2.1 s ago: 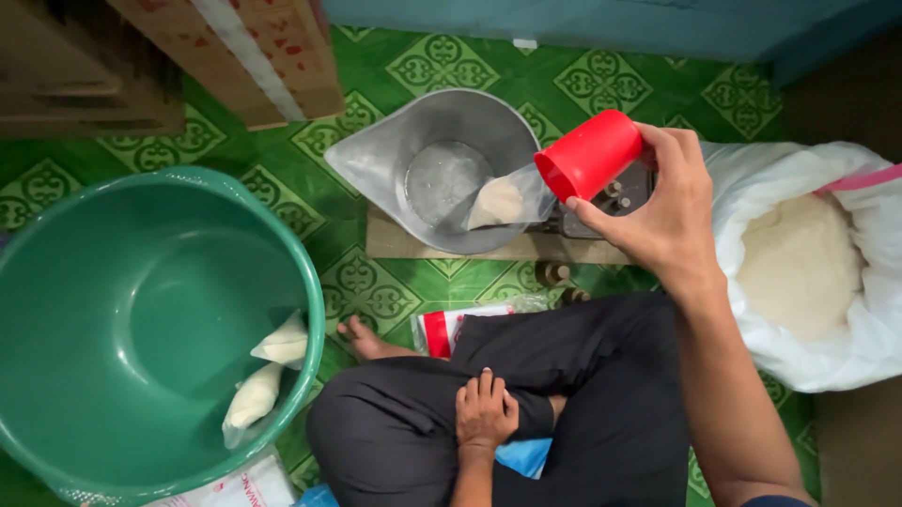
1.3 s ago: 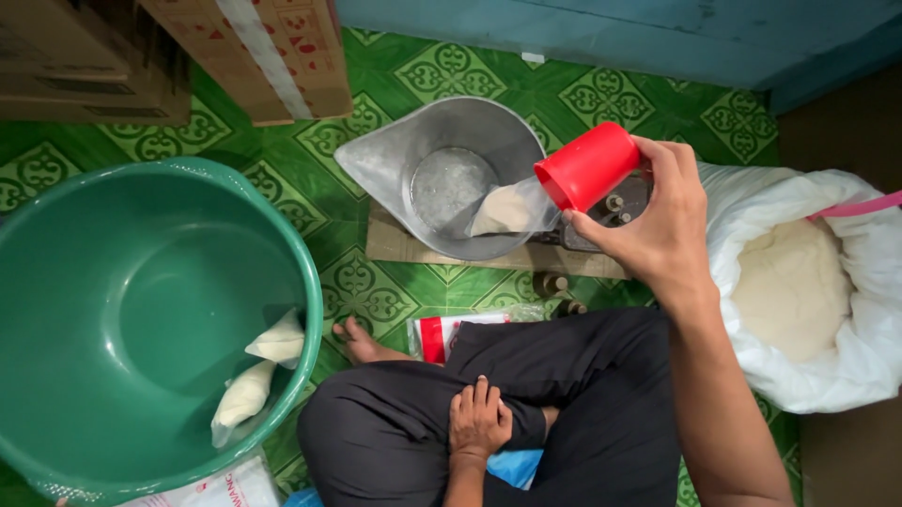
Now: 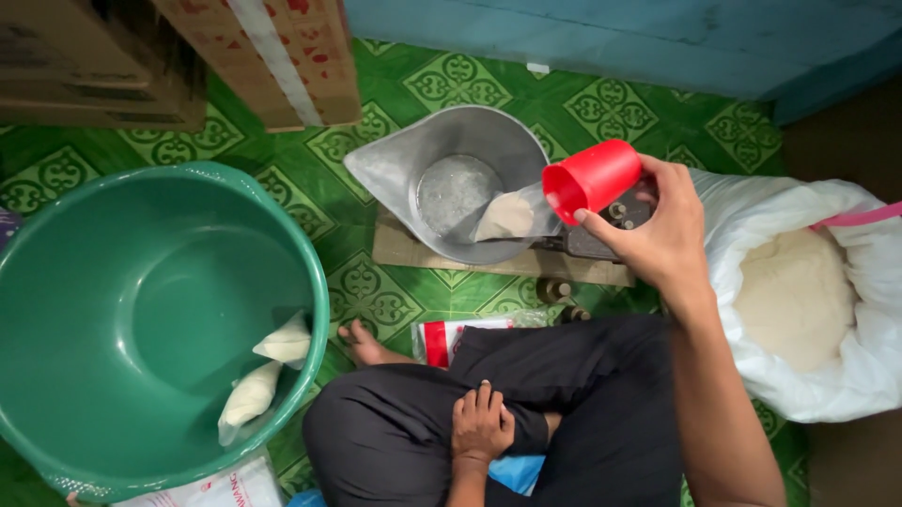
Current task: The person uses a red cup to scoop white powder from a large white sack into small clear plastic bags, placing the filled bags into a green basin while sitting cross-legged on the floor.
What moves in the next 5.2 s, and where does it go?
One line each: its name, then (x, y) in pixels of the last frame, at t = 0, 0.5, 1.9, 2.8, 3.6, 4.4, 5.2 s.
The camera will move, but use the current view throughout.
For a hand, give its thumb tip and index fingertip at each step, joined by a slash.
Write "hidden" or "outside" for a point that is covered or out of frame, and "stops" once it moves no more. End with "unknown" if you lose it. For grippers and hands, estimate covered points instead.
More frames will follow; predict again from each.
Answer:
red plastic cup: (592, 182) (728, 213) (745, 290) (864, 300) (760, 208) (609, 182) (603, 182)
left hand: (503, 408)/(498, 395) (502, 409)/(497, 400) (526, 396)/(522, 395) (516, 401)/(513, 396) (508, 407)/(501, 397) stops
right hand: (584, 217)/(632, 158) (736, 241)/(763, 196) (733, 313)/(740, 294) (884, 316)/(894, 302) (775, 231)/(793, 186) (600, 223)/(649, 159) (593, 225)/(645, 159)

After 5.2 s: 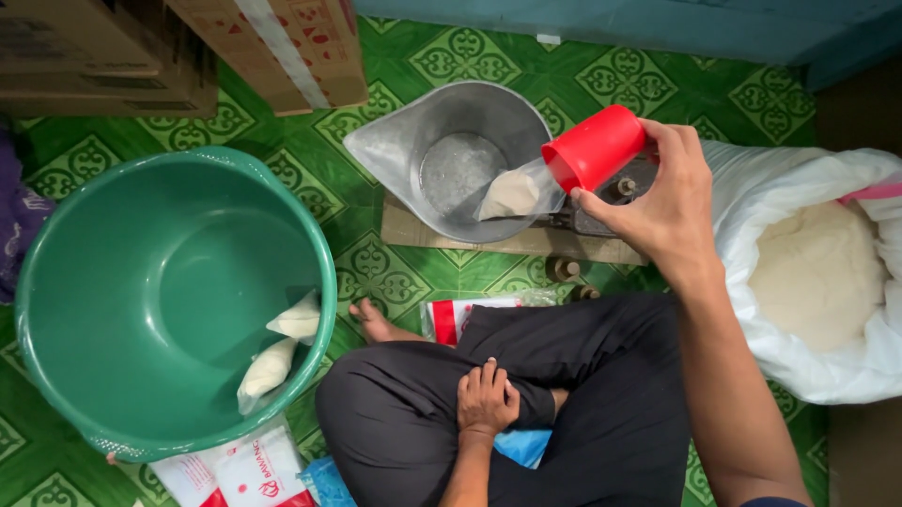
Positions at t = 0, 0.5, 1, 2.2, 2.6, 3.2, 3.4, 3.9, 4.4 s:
red plastic cup: (593, 151) (592, 150) (587, 150) (586, 152) (585, 151) (583, 151) (582, 152) (585, 151) (612, 180)
right hand: (584, 195)/(637, 124) (581, 196)/(635, 124) (575, 197)/(633, 122) (574, 199)/(631, 124) (574, 199)/(630, 124) (572, 199)/(628, 125) (572, 199)/(627, 125) (573, 196)/(631, 124) (621, 205)/(646, 157)

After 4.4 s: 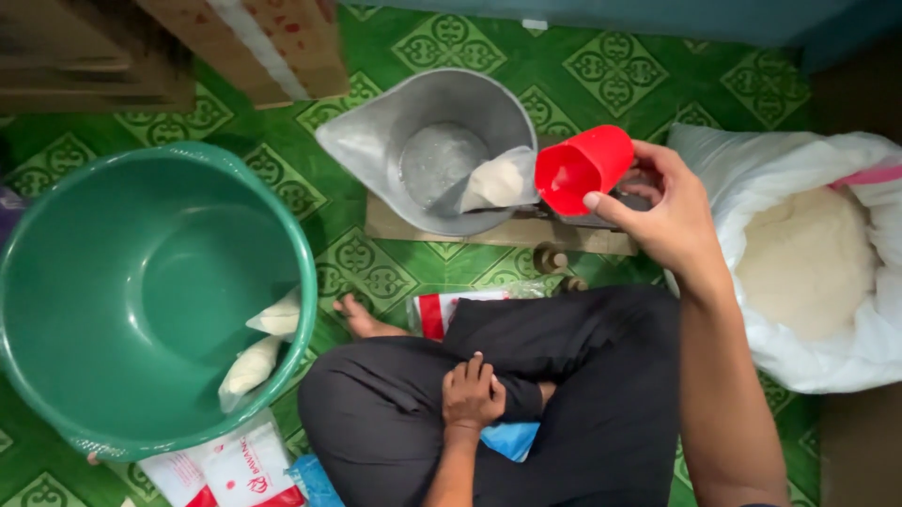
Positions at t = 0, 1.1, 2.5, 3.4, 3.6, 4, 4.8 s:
red plastic cup: (584, 170) (808, 233) (881, 227) (612, 143) (591, 137) (579, 135) (574, 136)
right hand: (592, 196)/(619, 146) (781, 257)/(835, 229) (898, 247)/outside (607, 187)/(657, 115) (580, 186)/(636, 107) (567, 187)/(621, 105) (563, 187)/(618, 104)

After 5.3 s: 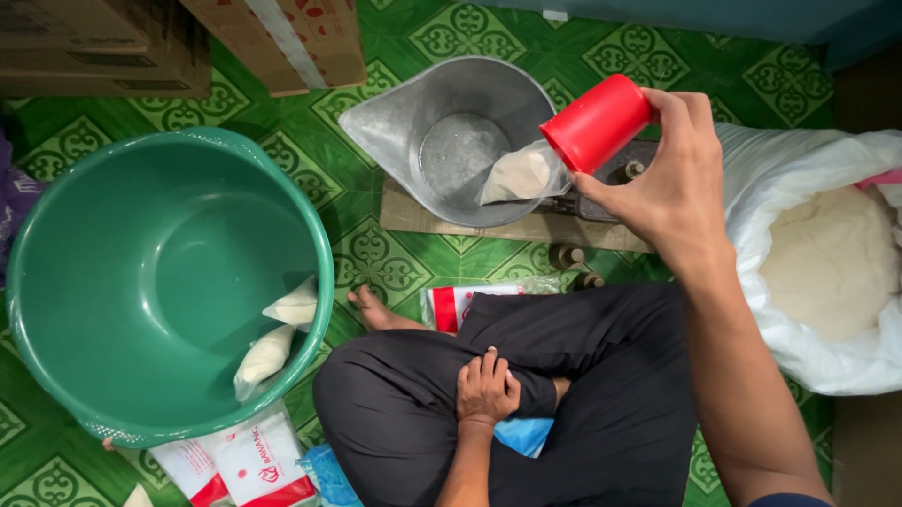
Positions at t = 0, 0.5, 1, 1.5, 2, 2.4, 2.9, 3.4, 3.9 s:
red plastic cup: (596, 125) (592, 127) (591, 126) (592, 134) (682, 167) (843, 229) (833, 239) (770, 259) (894, 259)
left hand: (509, 373)/(503, 361) (508, 373)/(503, 361) (508, 373)/(503, 362) (509, 373)/(503, 362) (507, 372)/(502, 362) (513, 368)/(511, 360) (530, 362)/(527, 359) (524, 353)/(517, 351) (520, 353)/(507, 357)
right hand: (583, 178)/(643, 94) (581, 181)/(637, 97) (581, 178)/(638, 95) (582, 178)/(636, 106) (695, 190)/(719, 149) (856, 251)/(897, 221) (812, 274)/(874, 225) (758, 281)/(771, 254) (897, 277)/outside

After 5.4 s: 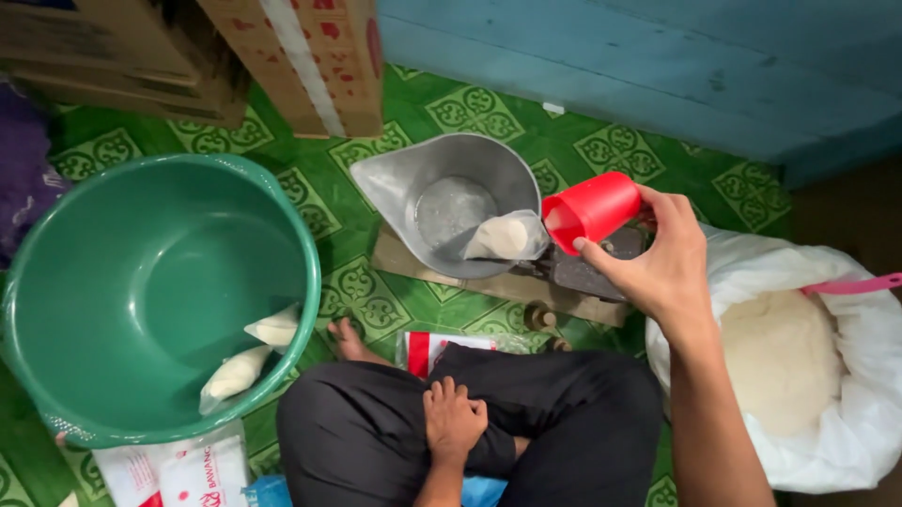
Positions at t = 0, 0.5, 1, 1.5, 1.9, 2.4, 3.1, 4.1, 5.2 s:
red plastic cup: (591, 211) (563, 208) (560, 209) (560, 208) (561, 207) (558, 205) (564, 204) (589, 220) (791, 346)
right hand: (584, 247)/(633, 190) (553, 249)/(602, 186) (549, 249)/(599, 184) (550, 248)/(599, 182) (549, 249)/(599, 184) (547, 245)/(598, 184) (551, 242)/(602, 185) (594, 239)/(622, 205) (772, 374)/(824, 344)

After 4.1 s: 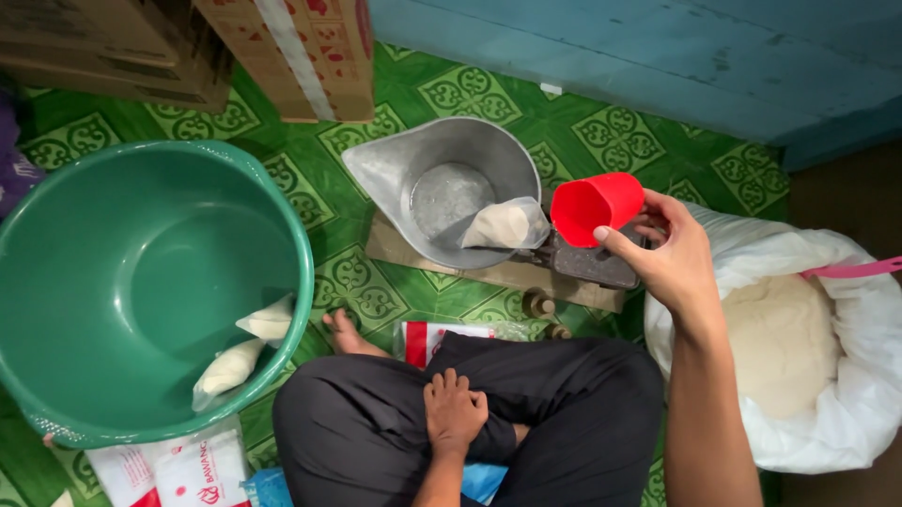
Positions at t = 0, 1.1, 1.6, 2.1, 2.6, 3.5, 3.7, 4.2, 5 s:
red plastic cup: (596, 208) (792, 332) (723, 328) (797, 340) (818, 313) (615, 199) (587, 200) (570, 195) (569, 196)
right hand: (602, 229)/(630, 192) (773, 359)/(825, 329) (716, 345)/(721, 326) (807, 356)/(820, 342) (830, 335)/(857, 310) (609, 240)/(657, 177) (578, 243)/(626, 179) (561, 239)/(609, 173) (559, 240)/(610, 173)

